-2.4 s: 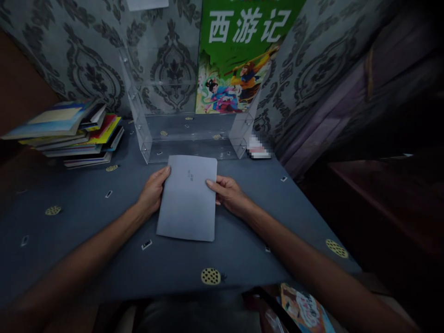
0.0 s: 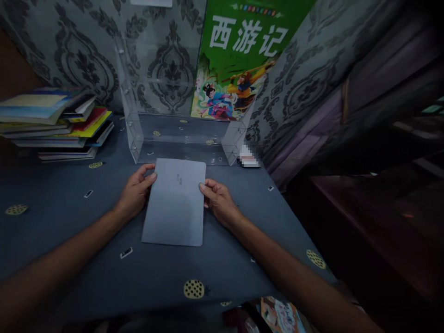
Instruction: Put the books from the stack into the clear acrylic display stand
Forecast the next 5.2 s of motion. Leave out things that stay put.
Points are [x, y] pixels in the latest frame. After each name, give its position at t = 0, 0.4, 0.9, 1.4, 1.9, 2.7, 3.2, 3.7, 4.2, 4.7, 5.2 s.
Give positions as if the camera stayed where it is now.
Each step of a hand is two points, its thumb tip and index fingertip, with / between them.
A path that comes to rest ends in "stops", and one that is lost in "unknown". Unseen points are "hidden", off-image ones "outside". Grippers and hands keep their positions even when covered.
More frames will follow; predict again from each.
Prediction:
gray notebook: [176, 201] [174, 203] [173, 203] [173, 203] [173, 205] [174, 209] [175, 206] [178, 208] [179, 199] [189, 206] [189, 204]
left hand: [160, 173]/[158, 167] [161, 173]/[159, 167] [159, 173]/[157, 159] [159, 174]/[157, 159] [159, 176]/[158, 161] [204, 220]/[192, 205] [188, 207]/[180, 214] [194, 215]/[185, 219] [167, 184]/[167, 186] [176, 196]/[178, 195] [171, 182]/[175, 187]
right hand: [197, 184]/[198, 190] [197, 184]/[197, 192] [196, 185]/[198, 196] [194, 185]/[196, 197] [193, 187]/[196, 197] [195, 191]/[190, 191] [194, 188]/[190, 191] [194, 188]/[192, 192] [201, 182]/[197, 181] [203, 179]/[197, 182] [197, 186]/[196, 178]

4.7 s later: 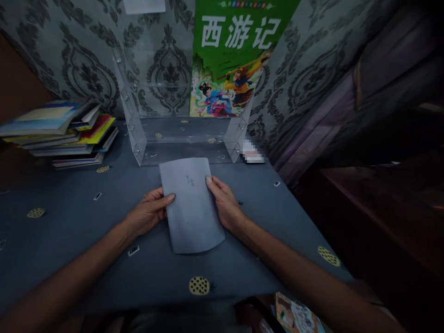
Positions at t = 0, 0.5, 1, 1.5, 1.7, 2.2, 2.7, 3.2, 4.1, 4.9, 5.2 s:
gray notebook: [191, 204] [190, 203] [190, 206] [191, 202] [193, 202] [194, 194] [197, 192] [197, 196] [192, 206] [184, 202] [193, 189]
left hand: [177, 195]/[180, 195] [172, 182]/[177, 187] [172, 185]/[174, 183] [170, 169]/[176, 176] [175, 165]/[177, 169] [178, 173]/[181, 174] [183, 177]/[187, 180] [186, 180]/[188, 183] [185, 173]/[179, 166] [174, 169]/[162, 154] [184, 183]/[186, 180]
right hand: [203, 177]/[198, 181] [198, 184]/[197, 177] [197, 187]/[194, 181] [200, 183]/[198, 175] [201, 181]/[198, 176] [205, 177]/[204, 173] [213, 169]/[207, 173] [217, 152]/[210, 158] [211, 163]/[198, 164] [197, 174]/[193, 182] [211, 166]/[204, 170]

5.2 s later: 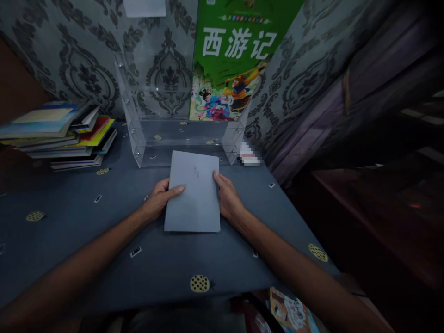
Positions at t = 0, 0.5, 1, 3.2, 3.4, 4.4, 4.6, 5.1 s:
gray notebook: [194, 191] [196, 191] [197, 185] [260, 28] [259, 30] [241, 60] [236, 69] [236, 69]
left hand: [185, 186]/[186, 182] [189, 197]/[193, 191] [187, 195]/[191, 189] [209, 63]/[211, 65] [211, 65]/[210, 68] [203, 66]/[202, 74] [201, 72]/[201, 82] [201, 77]/[197, 88]
right hand: [211, 169]/[203, 173] [210, 169]/[204, 174] [212, 168]/[202, 170] [280, 35]/[268, 30] [282, 37]/[266, 34] [255, 74]/[250, 71] [254, 81]/[252, 84] [253, 81]/[253, 82]

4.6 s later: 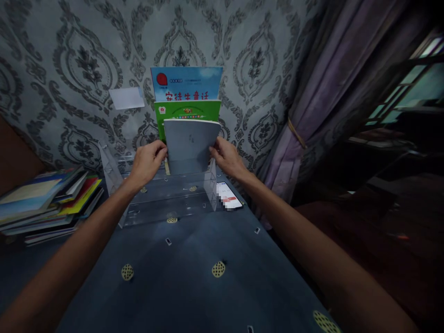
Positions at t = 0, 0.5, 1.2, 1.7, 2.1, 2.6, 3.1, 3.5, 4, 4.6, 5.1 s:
blue picture book with orange carp: [28, 193] [28, 193] [28, 193] [28, 193] [28, 193] [13, 199] [26, 190] [23, 192] [30, 226] [52, 289] [52, 288]
left hand: [166, 149]/[168, 154] [167, 151]/[166, 157] [168, 151]/[161, 147] [168, 148]/[161, 150] [157, 169]/[154, 162] [66, 204]/[49, 190] [22, 200]/[25, 203] [27, 203]/[23, 209] [57, 231]/[64, 228] [109, 258]/[97, 267] [70, 192]/[54, 187]
right hand: [210, 149]/[209, 150] [209, 148]/[210, 149] [212, 151]/[210, 152] [211, 153]/[209, 155] [203, 183]/[202, 178] [186, 238]/[184, 237] [184, 239]/[185, 238] stops

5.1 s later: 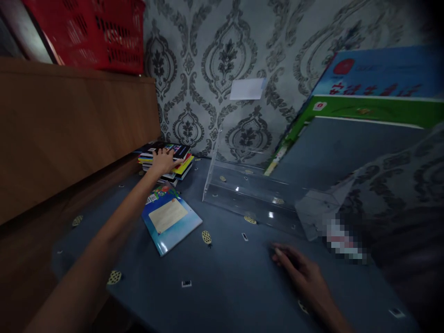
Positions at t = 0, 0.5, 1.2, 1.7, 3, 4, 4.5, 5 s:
blue picture book with orange carp: [169, 217] [169, 217] [170, 218] [181, 238] [219, 277] [245, 272] [263, 269] [254, 228]
left hand: [182, 158]/[172, 151] [184, 158]/[174, 154] [170, 179]/[165, 175] [180, 212]/[185, 212] [197, 236]/[208, 229] unknown
right hand: [273, 248]/[270, 246] [272, 248]/[269, 246] [272, 250]/[267, 248] [261, 265]/[255, 255] [239, 259]/[235, 236] unknown

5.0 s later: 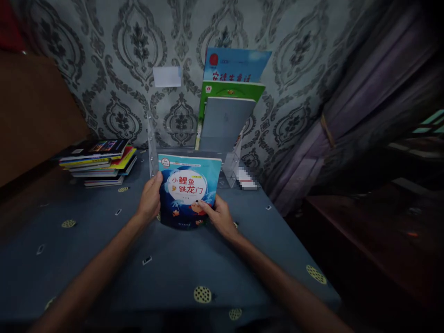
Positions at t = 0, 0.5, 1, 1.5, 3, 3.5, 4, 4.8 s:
blue picture book with orange carp: [187, 191] [180, 200] [174, 229] [173, 228] [171, 230] [173, 229] [174, 228] [178, 230]
left hand: [163, 171]/[172, 173] [177, 173]/[167, 183] [178, 202]/[180, 201] [176, 209]/[179, 206] [149, 205]/[152, 198] [158, 202]/[160, 200] [173, 209]/[177, 207] [170, 208]/[168, 209]
right hand: [198, 201]/[197, 198] [199, 212]/[193, 215] [204, 212]/[199, 209] [201, 224]/[194, 216] [136, 258]/[127, 251] [150, 268]/[132, 269] [186, 257]/[169, 254] [208, 223]/[202, 217]

